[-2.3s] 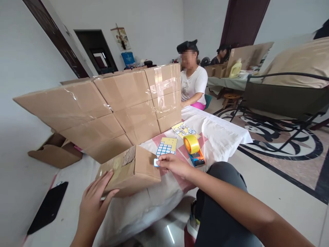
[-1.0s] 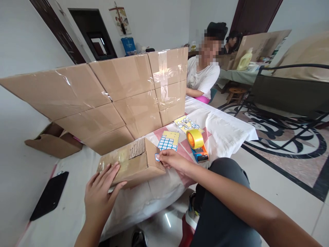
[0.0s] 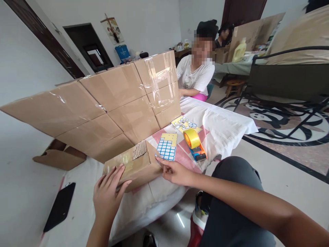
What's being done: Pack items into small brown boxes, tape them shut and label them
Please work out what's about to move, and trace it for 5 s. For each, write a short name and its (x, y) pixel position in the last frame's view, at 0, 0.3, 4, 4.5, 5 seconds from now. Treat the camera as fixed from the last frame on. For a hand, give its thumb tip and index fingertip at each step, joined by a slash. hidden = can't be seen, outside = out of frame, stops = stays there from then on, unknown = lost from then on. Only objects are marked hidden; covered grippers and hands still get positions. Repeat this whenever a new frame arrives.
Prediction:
small taped brown box with torn patch: (134, 167) (139, 163) hidden (165, 101) hidden
small brown cardboard box: (60, 156) (60, 156) (60, 156) (50, 150) (62, 144)
pink and white packet: hidden hidden hidden (71, 150) (77, 145)
small blue-edged white label: (156, 157) (158, 157) hidden (169, 105) hidden
left hand: (129, 180)/(124, 166) (130, 179)/(126, 165) (151, 183)/(156, 182) (54, 163)/(42, 155) (69, 153)/(64, 150)

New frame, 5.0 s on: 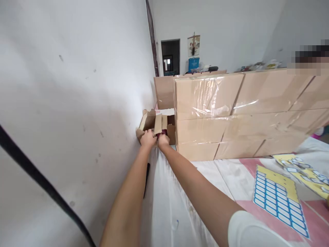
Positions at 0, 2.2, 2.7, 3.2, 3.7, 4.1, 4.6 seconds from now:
small brown cardboard box: (153, 126) outside outside outside outside outside outside
pink and white packet: (164, 132) hidden hidden outside outside (293, 237) (237, 213)
left hand: (156, 137)/(153, 131) (215, 246)/(197, 233) outside outside/(258, 241) outside/(250, 217) (246, 240)/(229, 214) outside/(212, 199)

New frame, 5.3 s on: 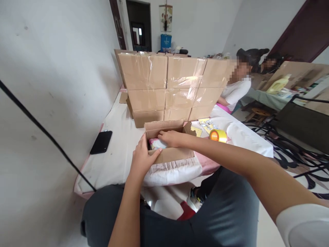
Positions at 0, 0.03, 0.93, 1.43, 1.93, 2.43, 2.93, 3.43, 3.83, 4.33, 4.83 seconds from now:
pink and white packet: (158, 144) (158, 144) (163, 144) (167, 143) (167, 143) hidden hidden hidden hidden hidden hidden
left hand: (159, 149)/(145, 134) (159, 149)/(145, 134) (157, 147)/(145, 133) (145, 145)/(144, 137) (152, 153)/(152, 139) (152, 145)/(144, 135) (153, 144)/(145, 135) (153, 144)/(147, 136) (160, 148)/(160, 140) (165, 148)/(163, 139) (162, 150)/(161, 140)
right hand: (164, 147)/(159, 140) (164, 147)/(159, 141) (166, 141)/(165, 135) (193, 122)/(185, 122) (194, 133)/(186, 130) (194, 131)/(190, 122) (192, 129)/(189, 120) (191, 133)/(184, 128) (191, 137)/(184, 130) (218, 134)/(222, 129) (217, 137)/(221, 131)

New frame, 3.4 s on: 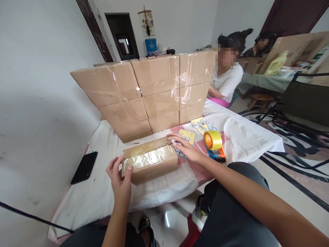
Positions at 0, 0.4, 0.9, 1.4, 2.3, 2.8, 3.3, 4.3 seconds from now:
tape dispenser with yellow tape roll: (214, 145) (214, 145) (216, 145) (216, 146) (218, 145) (218, 143) (218, 146) (208, 146)
left hand: (129, 165)/(123, 156) (139, 169)/(139, 159) (147, 167)/(145, 156) (146, 168)/(144, 156) stops
right hand: (173, 144)/(166, 138) (175, 148)/(168, 140) (212, 136)/(217, 129) (211, 139)/(215, 131) (215, 136)/(217, 127) (219, 135)/(218, 125) (214, 138)/(216, 126) (202, 139)/(203, 129)

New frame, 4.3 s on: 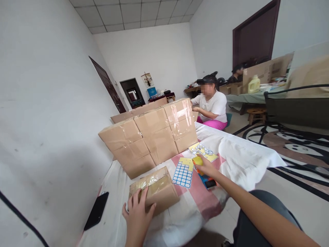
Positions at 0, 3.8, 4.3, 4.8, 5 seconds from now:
tape dispenser with yellow tape roll: (203, 171) (209, 201) (217, 189) outside (221, 184)
left hand: (148, 202)/(146, 189) (204, 212)/(199, 215) outside outside (165, 246)/outside
right hand: (196, 165)/(197, 155) (214, 184)/(204, 197) (228, 172)/(217, 180) (292, 210)/outside (227, 166)/(224, 181)

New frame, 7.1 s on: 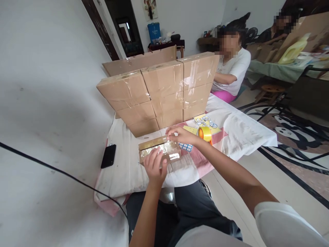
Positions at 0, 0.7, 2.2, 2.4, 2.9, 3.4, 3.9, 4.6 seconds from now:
yellow sheet of blue-edged labels: (187, 139) (186, 139) (195, 139) (195, 139) (212, 148) (217, 154) (218, 158) (221, 161)
left hand: (164, 158)/(163, 150) (174, 166)/(174, 157) (193, 154)/(190, 145) (199, 160)/(195, 149) (206, 159)/(204, 153) (211, 163)/(210, 157) (202, 165)/(204, 160) (205, 168)/(208, 164)
right hand: (166, 138)/(168, 140) (183, 134)/(187, 129) (201, 138)/(198, 142) (204, 137)/(199, 140) (216, 154)/(211, 152) (220, 162)/(212, 162) (211, 164)/(204, 161) (214, 170)/(207, 165)

